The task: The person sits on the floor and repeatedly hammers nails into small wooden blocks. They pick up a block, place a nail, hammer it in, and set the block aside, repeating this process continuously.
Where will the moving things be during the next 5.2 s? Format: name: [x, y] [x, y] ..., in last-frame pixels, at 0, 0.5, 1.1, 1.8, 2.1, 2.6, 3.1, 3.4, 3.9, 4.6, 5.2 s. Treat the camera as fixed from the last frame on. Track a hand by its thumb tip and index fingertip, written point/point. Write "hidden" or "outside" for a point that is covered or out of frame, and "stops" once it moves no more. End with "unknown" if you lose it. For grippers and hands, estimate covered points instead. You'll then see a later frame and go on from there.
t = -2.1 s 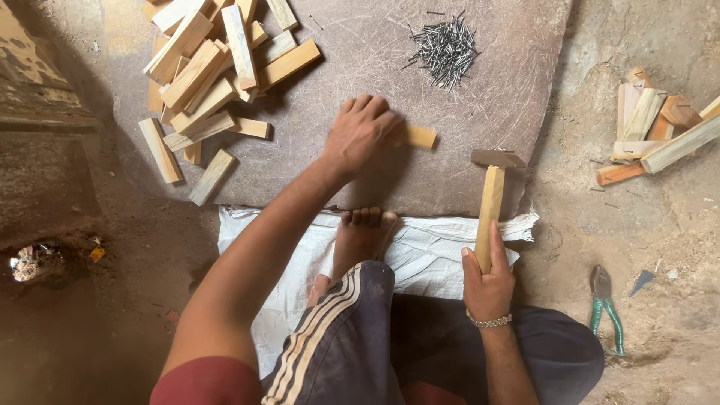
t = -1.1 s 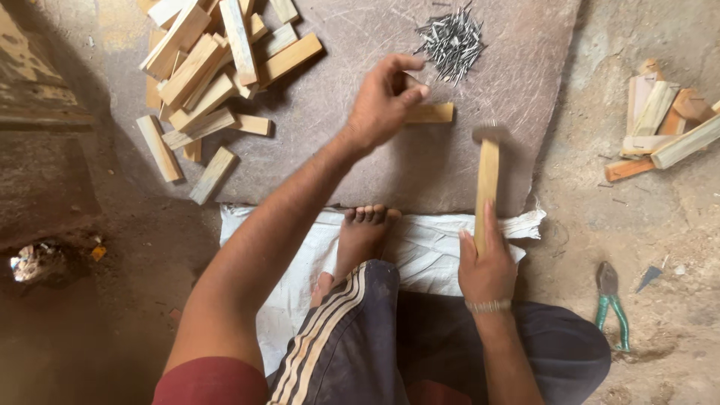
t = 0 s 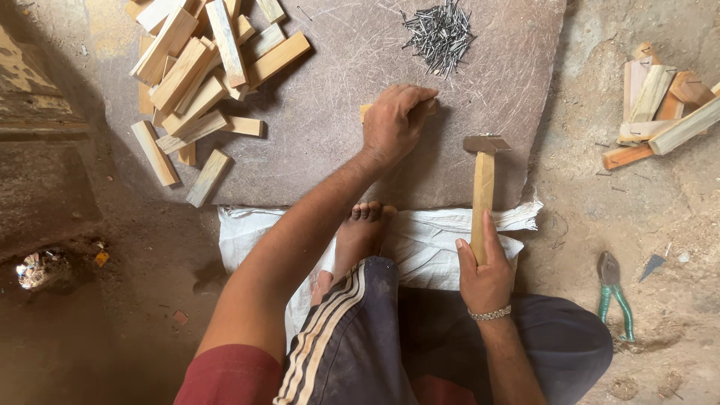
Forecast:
hammer with wooden handle: [483, 194] [481, 154] [452, 139] [473, 211] [473, 197] [475, 201] [496, 203] [498, 204] [498, 197] [480, 207] [475, 205]
yellow wooden block: [398, 110] [393, 110] [394, 106] [531, 107] [607, 107] stops
orange and grey wooden block: [208, 178] [208, 178] [208, 178] [208, 178] [208, 178] [239, 167] [401, 131] [396, 125] [396, 125] [396, 125] [386, 123]
left hand: [430, 103]/[429, 96] [428, 109]/[419, 65] [409, 111]/[408, 56] [561, 125]/[559, 65] [320, 156]/[326, 133] [235, 169]/[249, 165] [389, 137]/[397, 123] [393, 64]/[390, 68] [393, 72]/[388, 71] [407, 148]/[414, 146] [417, 114]/[424, 103]
right hand: [457, 242]/[488, 211] [451, 211]/[480, 181] [442, 196]/[461, 158] [447, 256]/[478, 223] [451, 242]/[484, 205] [456, 239]/[484, 200] [473, 239]/[502, 203] [473, 239]/[503, 203] [466, 234]/[505, 202] [453, 252]/[488, 213] [449, 250]/[483, 214]

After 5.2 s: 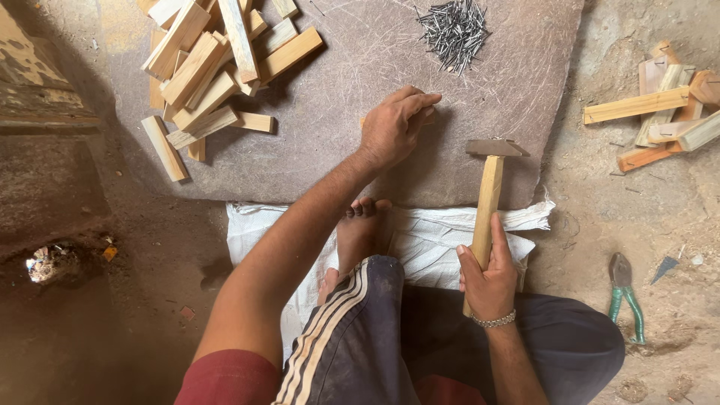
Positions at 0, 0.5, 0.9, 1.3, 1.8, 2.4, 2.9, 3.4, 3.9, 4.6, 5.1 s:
hammer with wooden handle: [487, 205] [486, 205] [483, 176] [472, 149] [460, 168] [493, 200] [491, 201] [490, 199] [491, 197] stops
orange and grey wooden block: [398, 119] [397, 120] [391, 118] [386, 119] [386, 115] [381, 134] [403, 111] [403, 111] [408, 113] [406, 112] [404, 109]
left hand: [430, 110]/[437, 100] [431, 111]/[436, 102] [428, 118]/[431, 79] [425, 121]/[413, 62] [418, 127]/[421, 74] [384, 134]/[385, 112] [409, 14]/[396, 28] [410, 14]/[402, 32] [437, 117]/[440, 109] [437, 104]/[439, 99] [441, 107]/[443, 103]
right hand: [460, 250]/[495, 214] [458, 249]/[493, 214] [465, 240]/[496, 201] [459, 216]/[485, 178] [448, 230]/[472, 191] [468, 243]/[501, 212] [465, 245]/[498, 215] [463, 243]/[497, 213] [465, 239]/[500, 208] stops

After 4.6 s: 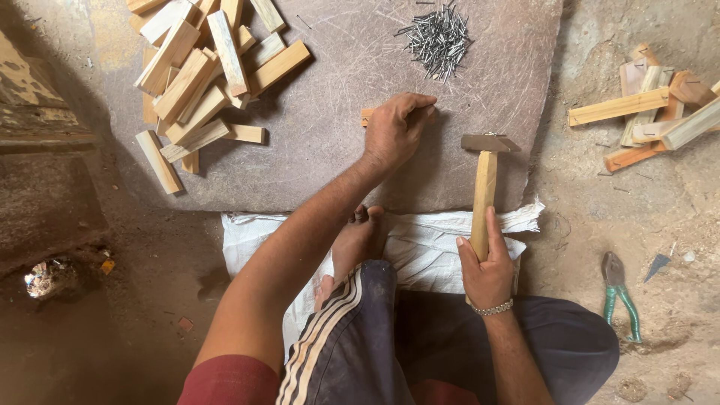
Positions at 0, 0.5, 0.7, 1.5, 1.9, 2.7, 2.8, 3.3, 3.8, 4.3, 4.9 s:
hammer with wooden handle: [484, 198] [482, 194] [480, 180] [461, 157] [483, 223] [476, 204] [477, 203] [478, 201] [490, 201] stops
orange and grey wooden block: [398, 117] [395, 114] [394, 114] [393, 116] [401, 112] [520, 100] [549, 97] [691, 82] stops
light tan wooden block: [245, 133] [245, 133] [245, 133] [245, 133] [245, 133] [245, 119] [248, 121] [391, 132] [402, 119] stops
pale grey-grained wooden block: [196, 141] [196, 141] [196, 141] [196, 141] [196, 141] [196, 141] [181, 144] [211, 147] stops
left hand: [428, 108]/[430, 103] [432, 111]/[434, 107] [430, 114]/[432, 92] [413, 125]/[413, 69] [398, 126]/[398, 107] [257, 134]/[254, 111] [246, 123]/[247, 113] [382, 124]/[391, 104] [404, 103]/[405, 91] [392, 34]/[382, 30] [408, 144]/[416, 137]
right hand: [459, 240]/[492, 209] [456, 237]/[488, 205] [460, 233]/[491, 198] [450, 212]/[474, 178] [459, 262]/[492, 226] [448, 244]/[483, 207] [450, 243]/[485, 207] [453, 243]/[488, 206] [460, 241]/[497, 208] stops

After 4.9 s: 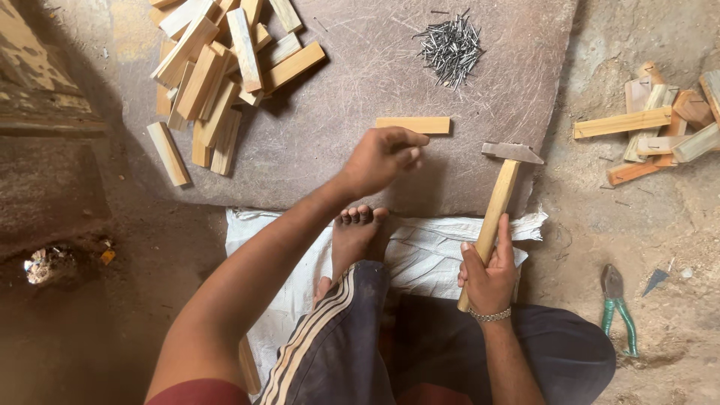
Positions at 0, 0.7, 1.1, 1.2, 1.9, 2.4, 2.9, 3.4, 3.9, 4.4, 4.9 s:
hammer with wooden handle: [497, 208] [494, 209] [494, 208] [494, 207] [512, 175] [490, 196] [494, 209] [497, 211] [497, 210] [473, 185] [493, 213]
light tan wooden block: [413, 125] [408, 128] [408, 127] [408, 125] [408, 126] [405, 129] [392, 144] [416, 129] [416, 129] [416, 129] [411, 124]
small steel nail: hidden hidden hidden hidden hidden hidden hidden hidden [422, 72] [426, 129] hidden
left hand: [419, 150]/[426, 144] [437, 123]/[444, 120] [440, 124]/[447, 121] [440, 126]/[449, 122] [440, 132]/[438, 80] [432, 127]/[439, 87] [387, 153]/[382, 124] [439, 81]/[425, 83] [435, 71]/[429, 78] [428, 133]/[430, 127] [441, 118]/[445, 113]
right hand: [465, 246]/[505, 215] [464, 248]/[503, 215] [463, 247]/[503, 215] [463, 245]/[504, 213] [481, 235]/[515, 212] [466, 245]/[498, 212] [468, 252]/[502, 223] [467, 252]/[503, 223] [469, 252]/[504, 224] [454, 233]/[481, 199] [465, 256]/[499, 224]

